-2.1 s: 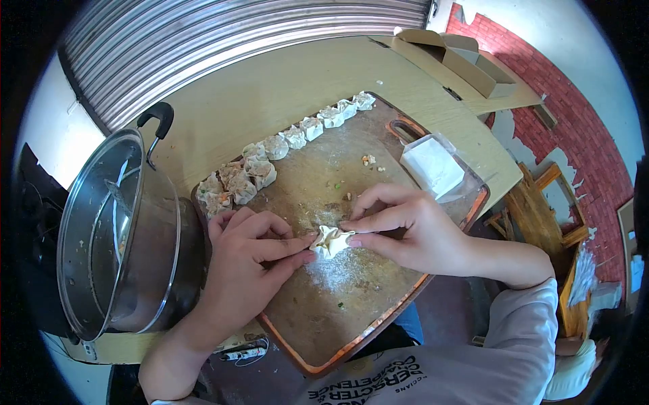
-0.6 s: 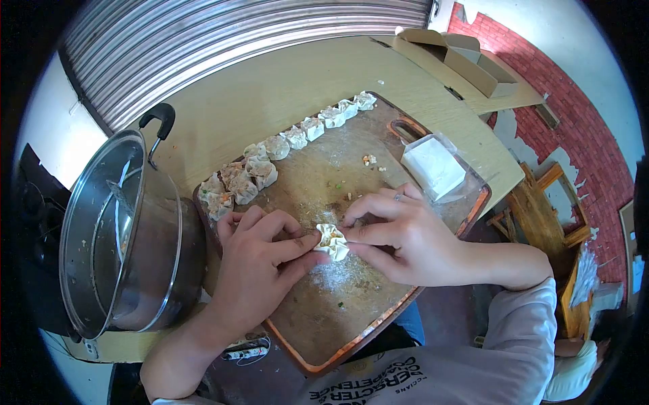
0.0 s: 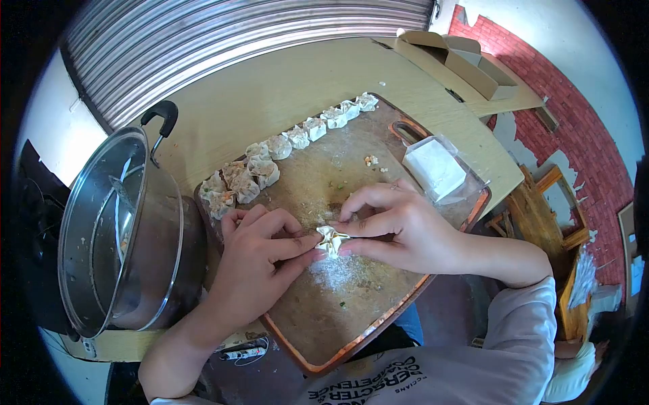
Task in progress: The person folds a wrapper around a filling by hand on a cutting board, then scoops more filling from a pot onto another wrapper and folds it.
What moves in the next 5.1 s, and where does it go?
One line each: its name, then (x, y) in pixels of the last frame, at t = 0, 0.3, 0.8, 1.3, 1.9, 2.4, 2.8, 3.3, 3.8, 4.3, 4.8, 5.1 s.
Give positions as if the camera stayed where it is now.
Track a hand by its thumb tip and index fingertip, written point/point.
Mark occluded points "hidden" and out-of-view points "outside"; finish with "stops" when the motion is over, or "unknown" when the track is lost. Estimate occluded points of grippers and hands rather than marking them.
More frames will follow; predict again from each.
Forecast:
metal spoon: (123, 194) (123, 194) (123, 194) (123, 194) (123, 194) (123, 194) (123, 194) (123, 194) (123, 194) (123, 194) (123, 194) (121, 219)
left hand: (315, 257)/(317, 246) (315, 257)/(316, 248) (314, 264)/(317, 245) (317, 261)/(313, 245) (322, 262)/(315, 238) (321, 261)/(316, 240) (319, 262)/(318, 246) (314, 264)/(312, 250) (316, 261)/(314, 242) (316, 261)/(317, 249) (263, 241)/(270, 218) (277, 242)/(281, 222)
right hand: (347, 259)/(336, 236) (344, 257)/(335, 238) (350, 253)/(343, 243) (351, 256)/(342, 241) (351, 253)/(333, 234) (347, 250)/(328, 231) (347, 252)/(336, 242) (355, 254)/(343, 238) (353, 253)/(343, 240) (349, 257)/(344, 243) (202, 205)/(188, 92) (127, 250)/(110, 197)

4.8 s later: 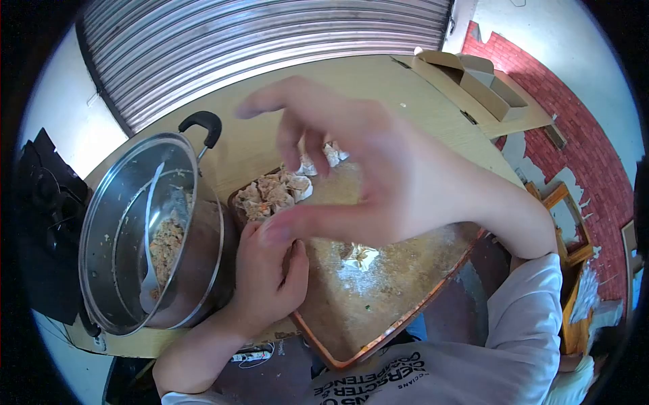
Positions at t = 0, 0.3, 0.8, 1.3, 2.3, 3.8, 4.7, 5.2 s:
metal spoon: (180, 206) (173, 224) (160, 212) (160, 197) (168, 191) (232, 128) (413, 213) (411, 216)
left hand: (300, 249)/(308, 230) (311, 251)/(314, 233) (321, 244)/(320, 232) (321, 243)/(319, 230) (323, 245)/(319, 233) (320, 246)/(322, 236) (318, 251)/(321, 238) (314, 273)/(367, 254)
right hand: (277, 219)/(262, 119) (182, 253)/(163, 202) (125, 181)/(140, 183) (136, 163)/(150, 162) (155, 147)/(165, 154) (270, 43)/(260, 62) (445, 153)/(437, 162) (443, 153)/(437, 163)

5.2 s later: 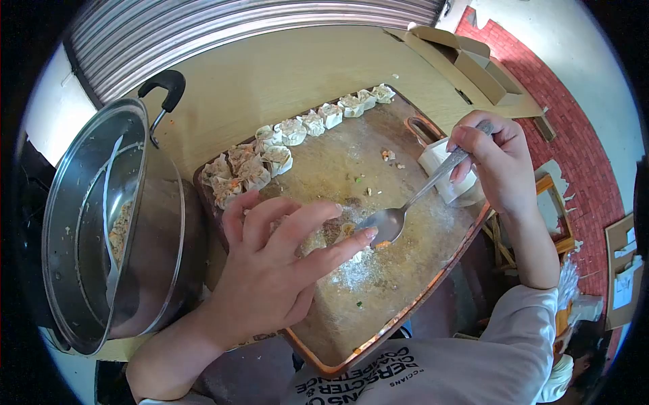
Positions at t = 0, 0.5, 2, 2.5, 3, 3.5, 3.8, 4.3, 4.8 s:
metal spoon: (414, 198) (429, 197) (438, 216) (441, 205) (449, 198) (446, 213) (450, 210) (435, 209) (462, 206)
left hand: (297, 264)/(361, 243) (299, 266)/(346, 246) (328, 264)/(332, 236) stops
right hand: (456, 130)/(448, 140) (476, 134)/(469, 142) (488, 167)/(488, 176) (489, 163)/(487, 172) (501, 150)/(497, 157) (494, 171)/(496, 176) (504, 163)/(507, 166) (478, 166)/(476, 174) (517, 150)/(513, 160)

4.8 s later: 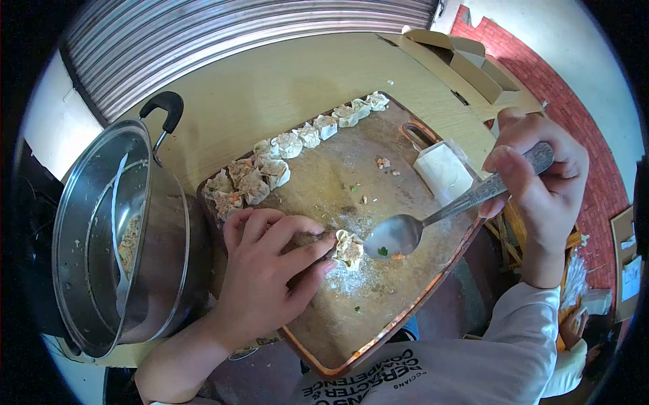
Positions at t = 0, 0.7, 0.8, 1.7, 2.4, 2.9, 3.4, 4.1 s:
metal spoon: (447, 211) (426, 209) (418, 212) (376, 85) (154, 191) hidden hidden hidden
right hand: (500, 151)/(497, 161) (472, 155)/(468, 165) (467, 151)/(463, 163) (527, 38)/(495, 28) (122, 219)/(125, 181) (380, 260)/(370, 230) (368, 261)/(360, 250) (360, 281)/(361, 246)

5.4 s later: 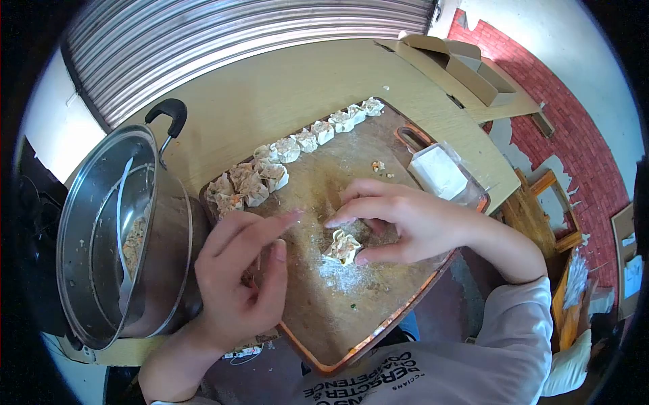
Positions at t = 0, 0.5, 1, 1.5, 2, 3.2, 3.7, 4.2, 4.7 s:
pleated open-top dumpling: (343, 247) (333, 227) (302, 168) (303, 166) (303, 159) (297, 165) stops
left hand: (275, 248)/(293, 215) (233, 232)/(221, 198) (238, 224)/(228, 198) (243, 224)/(233, 195) (248, 225)/(238, 196) (266, 232)/(265, 213) (306, 262)/(312, 247) stops
right hand: (361, 260)/(333, 223) (346, 248)/(331, 219) (314, 176)/(303, 149) (298, 183)/(306, 152) (294, 171)/(312, 147) (388, 140)/(389, 125) (461, 180)/(467, 169) (454, 185)/(465, 172) (462, 175)/(471, 175)

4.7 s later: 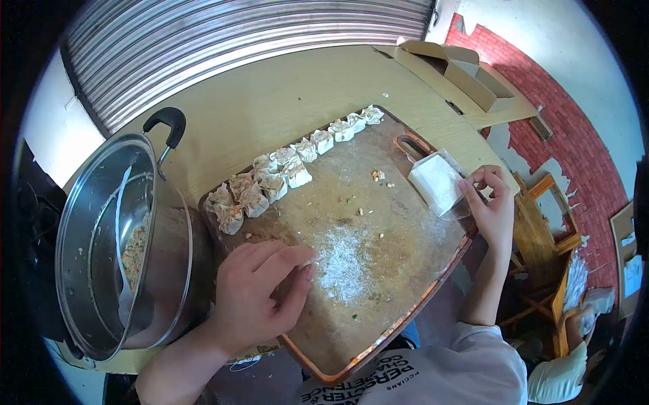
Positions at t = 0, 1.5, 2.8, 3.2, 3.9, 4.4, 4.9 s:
metal spoon: hidden hidden (117, 243) (144, 245) (130, 229) (127, 221) (115, 241)
square white dumpling wrapper: (438, 183) (336, 275) (340, 269) stops
left hand: (304, 272)/(310, 257) (295, 252)/(295, 215) (302, 261)/(305, 252) (298, 256)/(300, 243) (301, 258)/(300, 240) stops
right hand: (461, 183)/(471, 183) (338, 244)/(343, 237) (162, 149)/(155, 125) (143, 228)/(151, 205) (136, 200)/(141, 202) (138, 196)/(144, 184) (118, 220)/(121, 210)

